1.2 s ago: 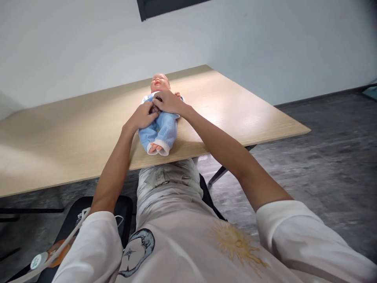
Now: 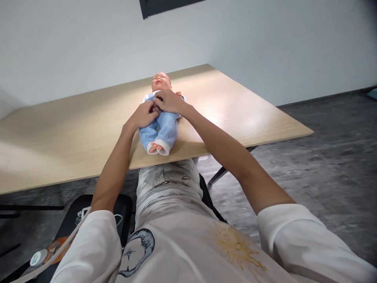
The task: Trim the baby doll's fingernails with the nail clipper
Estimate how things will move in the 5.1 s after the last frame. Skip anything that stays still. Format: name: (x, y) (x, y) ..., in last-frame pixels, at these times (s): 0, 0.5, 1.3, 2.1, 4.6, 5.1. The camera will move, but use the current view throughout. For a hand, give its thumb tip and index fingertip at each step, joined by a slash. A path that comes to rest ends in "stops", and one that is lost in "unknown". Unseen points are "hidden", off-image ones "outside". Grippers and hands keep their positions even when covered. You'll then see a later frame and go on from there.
baby doll in blue outfit: (160, 119) (160, 118) (156, 117) (160, 122) (152, 120) (152, 120)
left hand: (157, 114)/(157, 112) (157, 113)/(157, 112) (153, 108)/(149, 108) (157, 113)/(157, 114) unknown
right hand: (149, 100)/(156, 105) (151, 99)/(157, 105) (150, 96)/(148, 100) (155, 99)/(159, 107) unknown

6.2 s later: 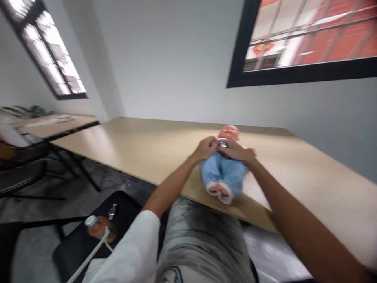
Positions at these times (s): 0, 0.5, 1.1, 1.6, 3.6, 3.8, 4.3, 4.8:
baby doll in blue outfit: (226, 164) (226, 161) (226, 161) (226, 161) (226, 173) (227, 173) (226, 173) hidden
left hand: (215, 145)/(215, 146) (204, 163)/(200, 162) (137, 204)/(128, 209) (120, 174)/(117, 184) (218, 153)/(211, 152) (222, 153)/(213, 152) (222, 146)/(217, 147) unknown
right hand: (210, 147)/(212, 149) (214, 143)/(215, 148) (218, 145)/(213, 146) (218, 145)/(213, 146) (217, 134)/(216, 143) (218, 134)/(215, 143) (212, 139)/(213, 137) (208, 144)/(214, 138)

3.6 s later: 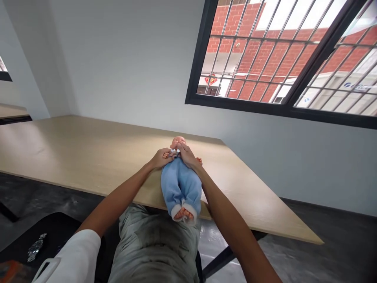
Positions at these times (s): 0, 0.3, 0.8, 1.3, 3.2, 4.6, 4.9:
right hand: (174, 141)/(173, 149) (174, 142)/(173, 149) (170, 146)/(172, 144) (166, 151)/(172, 145) (166, 156)/(164, 148) (166, 157)/(168, 149) (168, 160)/(167, 151)

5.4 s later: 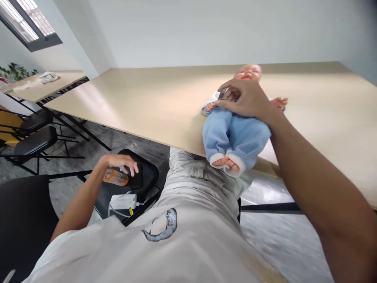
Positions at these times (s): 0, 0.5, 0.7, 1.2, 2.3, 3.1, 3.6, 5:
baby doll in blue outfit: (239, 121) (239, 121) (239, 121) (239, 121) (232, 127) (232, 124) (233, 122) hidden
metal nail clipper: (223, 94) (223, 94) (224, 94) (223, 95) (217, 100) (223, 91) (222, 93) (220, 93)
left hand: (139, 169)/(136, 173) (149, 174)/(141, 178) (142, 161)/(150, 158) (194, 115)/(194, 108) (211, 113)/(209, 107) (214, 110)/(216, 105) (216, 107)/(214, 107) unknown
right hand: (215, 105)/(217, 93) (214, 107)/(217, 96) (216, 108)/(218, 96) (215, 106)/(218, 95) (211, 106)/(212, 98) (214, 97)/(222, 92) stops

